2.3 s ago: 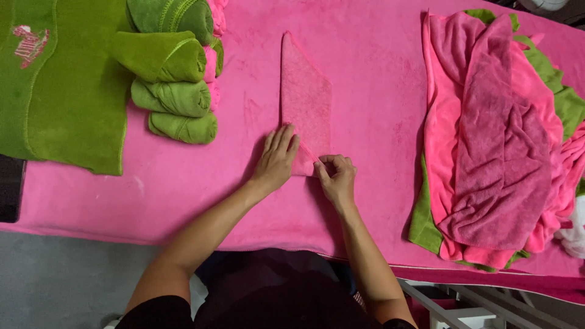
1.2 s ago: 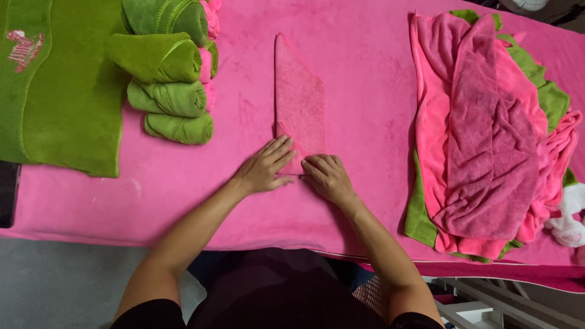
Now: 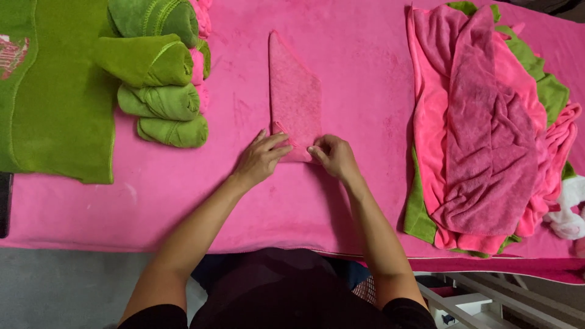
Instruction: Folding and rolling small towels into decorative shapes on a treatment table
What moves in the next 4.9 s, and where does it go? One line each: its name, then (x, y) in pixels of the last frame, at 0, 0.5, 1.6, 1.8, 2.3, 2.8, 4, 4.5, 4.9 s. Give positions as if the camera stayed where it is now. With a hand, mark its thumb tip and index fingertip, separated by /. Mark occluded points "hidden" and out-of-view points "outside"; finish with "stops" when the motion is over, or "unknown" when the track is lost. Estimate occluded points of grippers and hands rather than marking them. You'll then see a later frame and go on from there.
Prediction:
small pink towel: (295, 106) (296, 104) (293, 98) (293, 94) (292, 94) (292, 88) (289, 78) (289, 75) (284, 63)
left hand: (283, 153)/(292, 148) (286, 154)/(293, 139) (287, 149)/(281, 128) (284, 140)/(286, 123) (281, 126)/(283, 122) (278, 117)/(281, 109) (285, 112)/(284, 88) (279, 96)/(280, 83) (288, 86)/(285, 88)
right hand: (309, 149)/(314, 149) (287, 160)/(289, 144) (284, 148)/(286, 133) (285, 142)/(288, 133) (281, 142)/(283, 124) (284, 126)/(285, 107) (283, 95)/(289, 91) (280, 105)/(282, 78) (277, 54)/(285, 56)

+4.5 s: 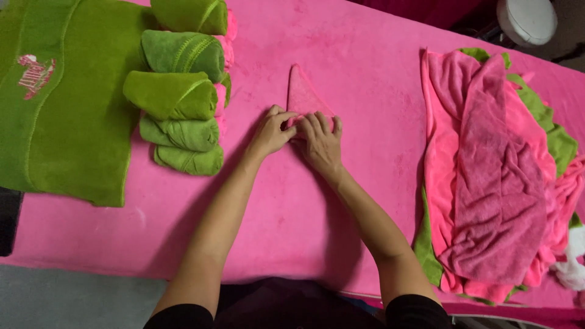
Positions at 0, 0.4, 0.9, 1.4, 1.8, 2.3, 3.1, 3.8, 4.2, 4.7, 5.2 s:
small pink towel: (307, 111) (303, 99) (304, 158) (296, 197) (305, 191) stops
left hand: (296, 130)/(298, 118) (304, 120)/(301, 121) (320, 150)/(299, 135) (304, 202)/(308, 178) (303, 201)/(310, 176) (302, 207)/(304, 194) (292, 204)/(299, 198) (302, 211)/(300, 204) (301, 206)/(299, 202) (296, 195)/(293, 196) (302, 200)/(299, 179)
right hand: (296, 139)/(300, 116) (297, 90)/(304, 91) (312, 137)/(318, 147) (319, 207)/(327, 198) (312, 217)/(307, 207) (313, 215)/(308, 211) (306, 216)/(301, 213) (306, 205)/(303, 205) (307, 200)/(314, 201) (291, 209)/(302, 199) (294, 210)/(297, 202)

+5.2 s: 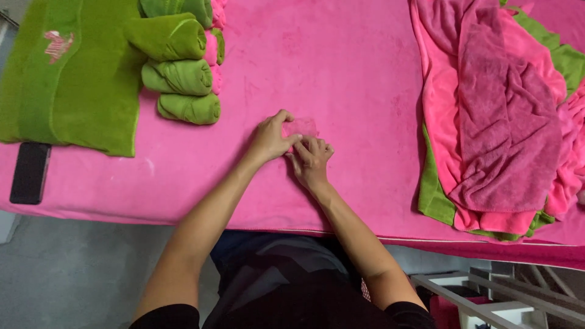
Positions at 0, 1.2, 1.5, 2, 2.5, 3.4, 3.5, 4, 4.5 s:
left hand: (297, 140)/(292, 121) (281, 140)/(289, 137) (288, 153)/(287, 139) (300, 146)/(291, 140) (300, 143)/(290, 140) (295, 139)/(300, 116) (296, 139)/(302, 118) (303, 142)/(297, 105) (282, 113)/(304, 115)
right hand: (290, 151)/(292, 142) (278, 152)/(288, 137) (283, 151)/(287, 139) (293, 150)/(299, 141) (300, 146)/(304, 134) (298, 142)/(302, 115) (299, 137)/(301, 119) (327, 125)/(337, 108) (299, 167)/(341, 129)

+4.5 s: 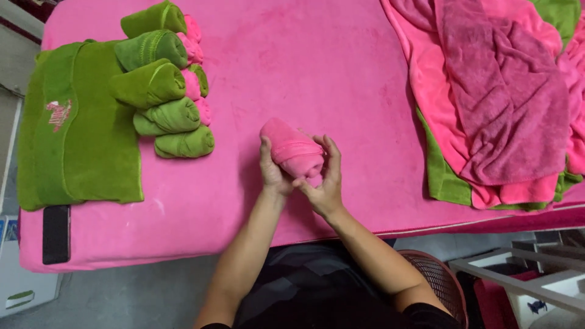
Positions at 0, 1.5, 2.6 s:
left hand: (266, 133)/(291, 129) (298, 151)/(267, 134) (295, 181)/(298, 141)
right hand: (291, 183)/(327, 136) (362, 149)/(333, 118) (303, 145)/(305, 137)

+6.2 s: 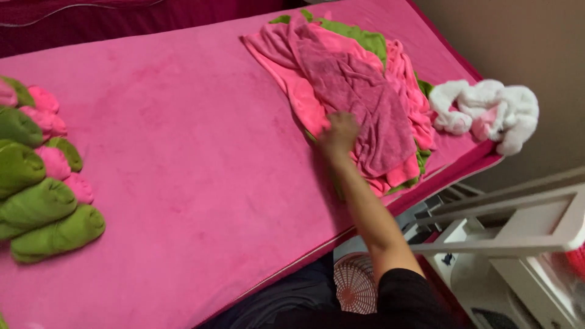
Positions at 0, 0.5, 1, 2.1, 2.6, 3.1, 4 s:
dusky pink towel: (356, 96) (348, 103) (250, 188) (239, 224) (225, 238) (236, 238) (203, 179)
right hand: (324, 129)/(326, 120) (337, 113)/(331, 119) (257, 189)/(267, 173) (266, 227)/(279, 226) (276, 209)/(273, 195) (290, 210)/(278, 191) (304, 193)/(304, 188)

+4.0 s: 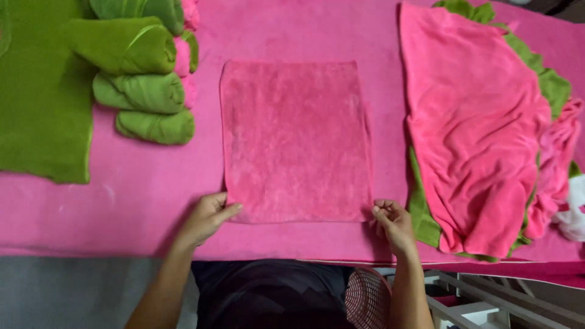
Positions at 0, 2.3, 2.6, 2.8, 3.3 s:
dusky pink towel: (297, 142) hidden (359, 50) (308, 158) (291, 182)

